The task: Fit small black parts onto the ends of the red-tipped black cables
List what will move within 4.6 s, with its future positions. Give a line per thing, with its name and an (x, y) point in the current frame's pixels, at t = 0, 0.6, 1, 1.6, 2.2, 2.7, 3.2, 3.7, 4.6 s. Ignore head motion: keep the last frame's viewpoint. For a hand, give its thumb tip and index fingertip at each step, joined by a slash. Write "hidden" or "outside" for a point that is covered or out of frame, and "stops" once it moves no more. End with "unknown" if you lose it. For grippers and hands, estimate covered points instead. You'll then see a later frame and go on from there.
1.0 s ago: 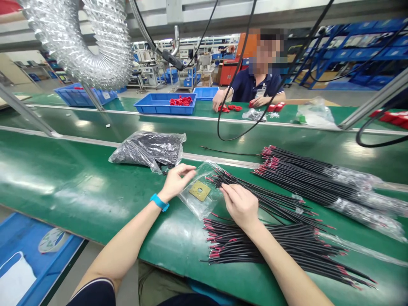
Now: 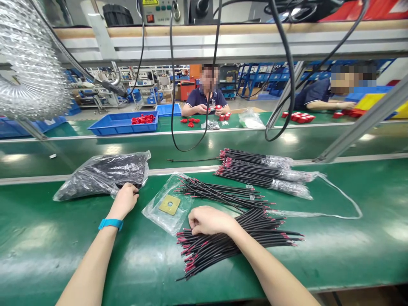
red-tipped black cable: (239, 224) (217, 210) (217, 211) (218, 211) (223, 214) (222, 211) (218, 211) (217, 211) hidden
small black plastic part: hidden hidden (154, 186) (169, 196) (177, 204) (176, 199) (175, 202) (174, 203) hidden
left hand: (138, 193)/(140, 192) (137, 193)/(139, 192) (155, 189)/(156, 186) (167, 196)/(171, 193) (178, 208)/(178, 206) (174, 201)/(174, 198) (178, 206)/(178, 203) (178, 207)/(178, 203) (137, 188)/(137, 185)
right hand: (194, 232)/(196, 229) (179, 203)/(173, 202) (180, 203)/(176, 202) (181, 200)/(177, 201) (181, 205)/(179, 210) (180, 202)/(177, 203) (179, 204)/(179, 213) (177, 205)/(177, 213) (191, 233)/(196, 232)

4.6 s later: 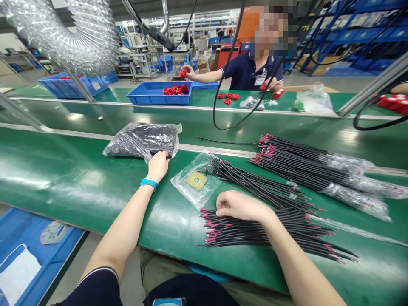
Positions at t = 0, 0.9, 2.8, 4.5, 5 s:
red-tipped black cable: hidden (262, 218) (244, 203) stops
right hand: (218, 214)/(223, 215) (221, 213)/(226, 217) (205, 184)/(205, 178) (206, 186)/(204, 187) (201, 189)/(200, 190)

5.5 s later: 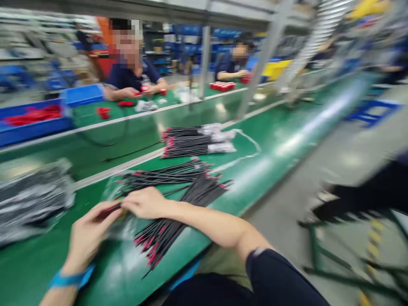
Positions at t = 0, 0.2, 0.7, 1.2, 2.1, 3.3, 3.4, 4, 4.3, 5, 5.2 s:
red-tipped black cable: (173, 192) (172, 190) (171, 193) (176, 172) hidden hidden hidden hidden hidden hidden hidden
red-tipped black cable: hidden hidden hidden hidden (181, 196) (172, 192) (169, 190) (166, 188) (165, 188) (169, 192) (169, 192)
small black plastic part: (120, 207) (120, 203) (120, 206) (137, 177) hidden hidden hidden hidden hidden hidden hidden
small black plastic part: hidden hidden hidden hidden hidden (68, 197) (78, 197) (99, 197) (105, 199) (117, 204) (117, 206)
left hand: (122, 211)/(121, 205) (121, 206)/(120, 201) (122, 209)/(122, 204) (49, 208)/(56, 209) (46, 217)/(46, 212) (75, 199)/(72, 193) (78, 200)/(79, 192) (97, 203)/(102, 191) (104, 203)/(109, 192) (115, 208)/(112, 189) (118, 209)/(116, 191)
right hand: (121, 208)/(121, 208) (124, 201)/(126, 207) (124, 204)/(131, 212) (145, 176)/(141, 174) (153, 217)/(156, 218) (131, 199)/(131, 202) (127, 196)/(127, 196) (126, 194)/(124, 194) (127, 196)/(121, 195) (126, 200)/(133, 208) (125, 202)/(133, 210)

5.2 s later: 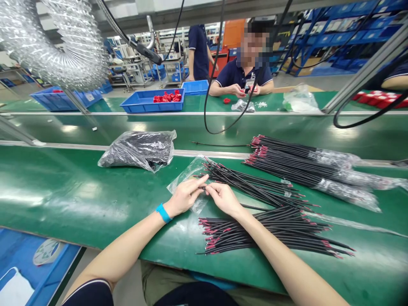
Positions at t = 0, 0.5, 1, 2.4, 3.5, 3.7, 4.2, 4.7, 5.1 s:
small black plastic part: hidden hidden hidden hidden (193, 176) (192, 175) (193, 178) (200, 182) (202, 188)
left hand: (202, 190)/(209, 176) (202, 188)/(202, 170) (204, 190)/(202, 167) (167, 162)/(167, 159) (194, 179)/(198, 173) (193, 179)/(197, 171) (193, 180)/(198, 174) (199, 186)/(201, 179) (205, 192)/(206, 187)
right hand: (206, 187)/(207, 197) (206, 186)/(204, 188) (205, 187)/(204, 189) (205, 188)/(203, 187) (209, 184)/(205, 185) (209, 184)/(205, 186) (209, 183)/(206, 187) (210, 187)/(204, 183) (206, 189)/(206, 194)

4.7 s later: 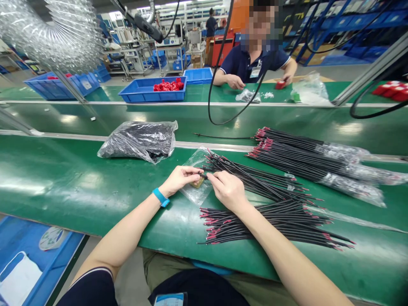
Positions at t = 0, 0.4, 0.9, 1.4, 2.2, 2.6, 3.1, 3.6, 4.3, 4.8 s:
small black plastic part: hidden hidden hidden hidden hidden hidden (194, 165) (197, 170) (204, 175) (207, 180)
left hand: (201, 178)/(203, 171) (208, 184)/(209, 179) (208, 185)/(210, 180) (166, 151)/(166, 154) (158, 156)/(159, 158) (162, 154)/(163, 151) (193, 165)/(197, 161) (197, 171)/(199, 166) (203, 180)/(203, 168) (206, 184)/(211, 181)
right hand: (213, 179)/(206, 176) (208, 181)/(209, 186) (207, 180)/(207, 189) (216, 174)/(212, 170) (210, 185)/(207, 187) (206, 184)/(204, 186) (212, 176)/(208, 175) (212, 176)/(209, 175) (209, 180)/(210, 182) (210, 181)/(208, 189)

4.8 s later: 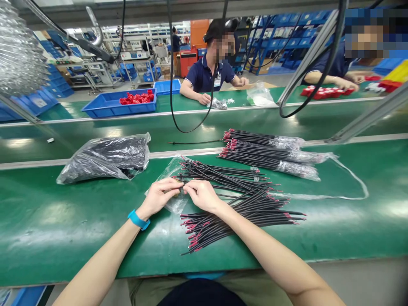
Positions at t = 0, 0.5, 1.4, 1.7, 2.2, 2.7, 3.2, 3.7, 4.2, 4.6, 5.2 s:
red-tipped black cable: hidden hidden hidden hidden hidden (231, 209) (228, 210) (221, 199) stops
small black plastic part: (182, 187) (179, 182) (178, 184) (184, 178) hidden hidden hidden hidden hidden hidden hidden
left hand: (181, 191)/(186, 187) (177, 185)/(176, 169) (179, 191)/(179, 169) (148, 166)/(147, 165) (132, 175)/(133, 174) (143, 174)/(144, 169) (144, 175)/(147, 172) (144, 174)/(146, 171) (144, 176)/(150, 175) (167, 177)/(169, 173) (169, 178)/(174, 172)
right hand: (185, 187)/(185, 195) (183, 184)/(180, 183) (183, 186)/(182, 193) (189, 178)/(187, 180) (189, 194)/(192, 194) (195, 213)/(198, 214) (191, 209)/(193, 210) (182, 190)/(179, 190) (182, 193)/(183, 196) (182, 186)/(181, 184) (183, 185)/(182, 184)

